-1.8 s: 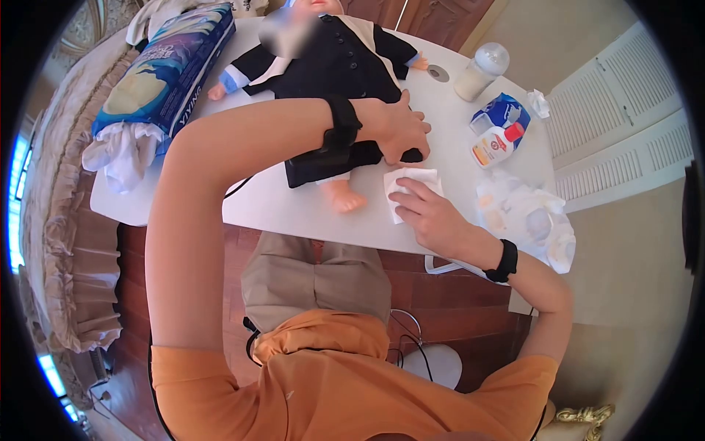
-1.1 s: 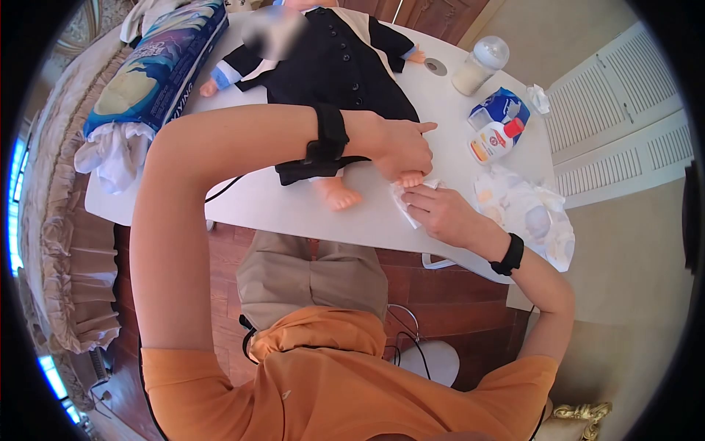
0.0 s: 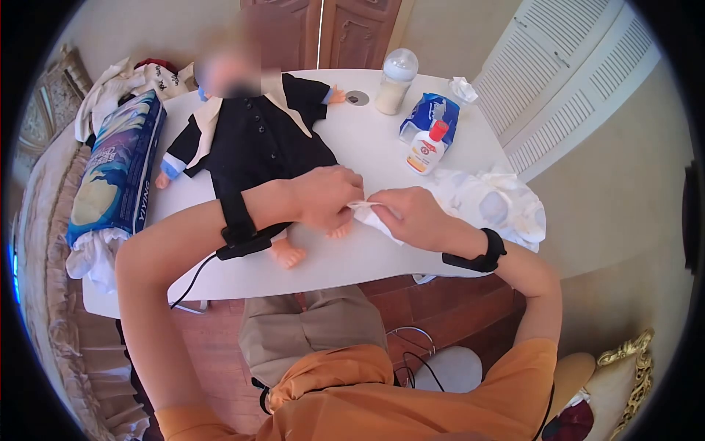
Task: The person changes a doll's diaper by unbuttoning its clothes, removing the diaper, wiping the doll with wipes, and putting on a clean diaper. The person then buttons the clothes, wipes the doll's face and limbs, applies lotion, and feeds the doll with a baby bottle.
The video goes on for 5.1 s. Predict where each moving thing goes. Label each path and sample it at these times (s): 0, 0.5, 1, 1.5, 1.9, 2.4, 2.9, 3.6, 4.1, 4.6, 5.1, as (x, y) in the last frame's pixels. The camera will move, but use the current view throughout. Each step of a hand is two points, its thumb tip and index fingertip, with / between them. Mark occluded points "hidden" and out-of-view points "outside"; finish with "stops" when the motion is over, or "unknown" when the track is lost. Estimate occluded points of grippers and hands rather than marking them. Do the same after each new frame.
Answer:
white tissue: (373, 218) (359, 226) (489, 49) (459, 90) (462, 83) (466, 87) (470, 91) stops
white lotion bottle with red cap: (427, 150) (427, 150) (427, 150) (427, 150) (427, 150) (427, 150) (420, 152) (361, 112) (326, 73) (322, 73) (387, 114)
left hand: (344, 214)/(353, 209) (331, 212)/(326, 197) (313, 235)/(311, 214) (308, 233)/(313, 212) (305, 235)/(309, 215) (316, 227)/(318, 203) (434, 154)/(416, 118) (367, 110)/(360, 109) (260, 80)/(279, 70) (268, 79)/(276, 74) (225, 53)/(235, 57)
right hand: (381, 210)/(376, 207) (365, 218)/(361, 215) (499, 56)/(498, 55) (463, 95)/(460, 85) (469, 90)/(469, 81) (442, 76)/(450, 69) (422, 127)/(430, 131) (365, 144)/(362, 112) (344, 80)/(315, 57) (337, 85)/(314, 62) (361, 131)/(373, 112)

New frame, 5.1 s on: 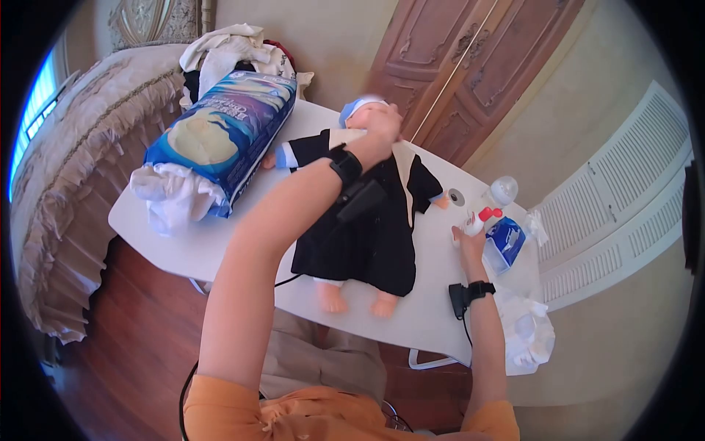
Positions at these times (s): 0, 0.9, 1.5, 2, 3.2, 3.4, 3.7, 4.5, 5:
white lotion bottle with red cap: (477, 224) (480, 220) (480, 220) (480, 220) (478, 224) (478, 213) (480, 205) (462, 231) (461, 230)
left hand: (400, 110)/(405, 118) (380, 118)/(382, 105) (371, 147)/(370, 116) (374, 133)/(370, 110) (459, 204)/(451, 212) (455, 194)/(453, 203) (451, 190)/(446, 197) (295, 151)/(297, 164) (271, 138)/(269, 131)
right hand: (455, 229)/(469, 218) (383, 116)/(384, 101) (370, 120)/(369, 111) (379, 133)/(385, 116) (465, 220)/(479, 217) (471, 219)/(477, 205) (470, 206)/(473, 197) (459, 246)/(468, 247) (348, 144)/(359, 147)

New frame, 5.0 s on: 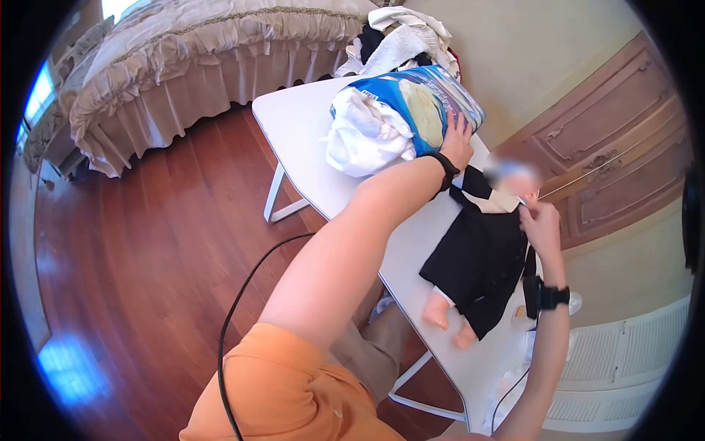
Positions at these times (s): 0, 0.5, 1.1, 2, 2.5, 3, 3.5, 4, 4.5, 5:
white lotion bottle with red cap: (536, 313) (539, 313) (539, 313) (539, 313) (539, 313) (552, 318) (556, 309) (539, 326) (548, 327) (548, 327)
left hand: (461, 154)/(460, 145) (444, 144)/(450, 138) (444, 152)/(455, 154) (440, 157)/(437, 157) (560, 266)/(560, 262) (550, 290)/(546, 296) (560, 291)/(553, 291) (553, 273)/(547, 268) (533, 288)/(530, 284) (540, 291)/(558, 273)
right hand: (524, 207)/(527, 214) (462, 169)/(468, 170) (441, 165)/(442, 149) (459, 166)/(452, 176) (551, 314)/(554, 316) (540, 315)/(545, 311) (543, 305)/(547, 304) (539, 320)/(542, 323) (550, 299)/(549, 297) (548, 284)/(548, 273)

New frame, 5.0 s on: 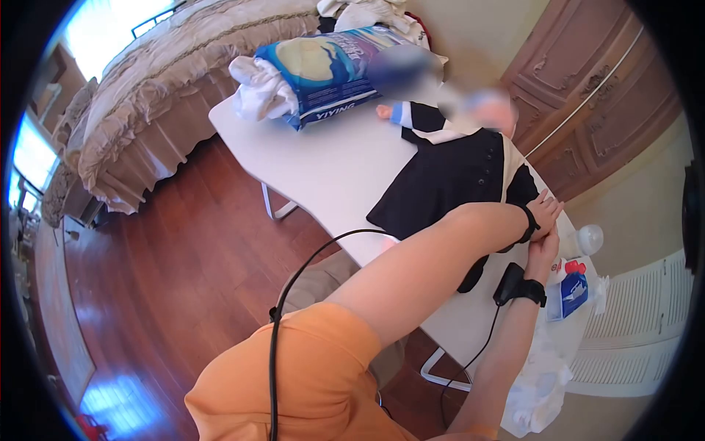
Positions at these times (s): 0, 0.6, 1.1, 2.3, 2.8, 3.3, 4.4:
white lotion bottle with red cap: (561, 272) (561, 272) (561, 272) (559, 258) (541, 265) (544, 281) (544, 281)
left hand: (546, 228)/(562, 202) (536, 232)/(546, 224) (532, 240)/(538, 234) (551, 213)/(544, 224) (463, 197)/(453, 214) (395, 218)/(395, 240) (413, 228)/(394, 251)
right hand: (554, 218)/(552, 206) (551, 221)/(547, 210) (545, 217)/(541, 212) (548, 251)/(554, 249) (532, 262)/(546, 267) (398, 242)/(397, 244) (498, 267)/(500, 265)

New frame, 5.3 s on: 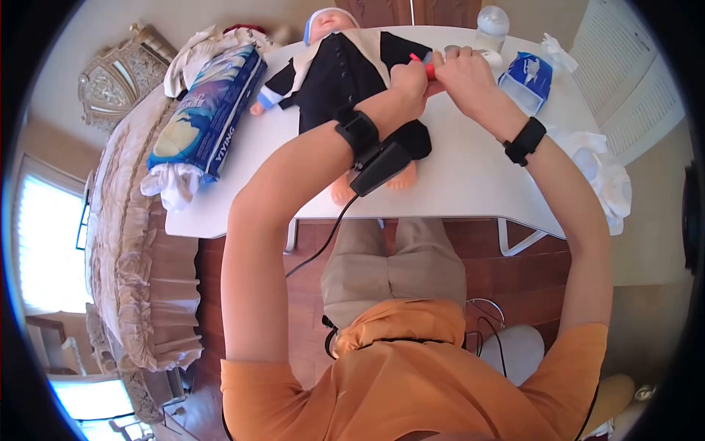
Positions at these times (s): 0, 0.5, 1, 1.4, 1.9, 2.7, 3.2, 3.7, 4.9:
white lotion bottle with red cap: (462, 64) (466, 96) (460, 98) (460, 98) (460, 98) (460, 98) (461, 89) (460, 91) (519, 94)
left hand: (422, 67)/(432, 66) (400, 137)/(395, 159) (411, 158)/(402, 163) (415, 152)/(433, 158) (410, 158)/(423, 166) (419, 144)/(413, 141) (477, 97)/(464, 85) (470, 95)/(465, 85) (456, 46)/(489, 66)
right hand: (455, 76)/(447, 62) (457, 93)/(470, 87) (438, 149)/(447, 143) (421, 162)/(427, 146) (406, 188)/(416, 146) (469, 103)/(485, 87) (459, 75)/(475, 54) (460, 77)/(462, 63) (460, 61)/(463, 36)

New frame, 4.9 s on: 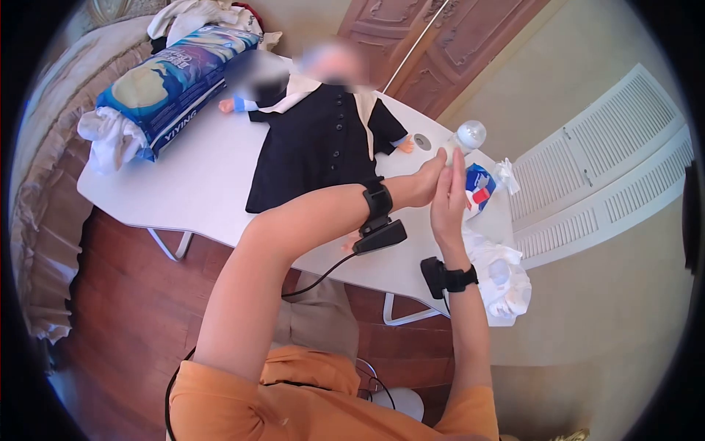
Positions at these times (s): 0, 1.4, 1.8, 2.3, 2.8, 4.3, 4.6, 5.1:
baby bottle with milk: (460, 144) (460, 144) (460, 144) (460, 144) (460, 144) (445, 140) (444, 140) (438, 142)
clear baby bottle cap: (471, 133) (471, 133) (471, 133) (471, 133) (471, 133) (450, 130) (452, 133) (493, 88)
left hand: (443, 151)/(458, 176) (287, 93)/(286, 98) (273, 97)/(265, 99) (267, 120)/(252, 120) (260, 123)/(255, 126) (459, 142)/(454, 107) (459, 151)/(463, 123) (506, 110)/(497, 76)
right hand: (450, 171)/(460, 151) (372, 116)/(373, 115) (385, 120)/(394, 108) (383, 139)/(384, 106) (379, 134)/(372, 110) (431, 141)/(456, 150) (428, 142)/(450, 146) (424, 145)/(445, 147)

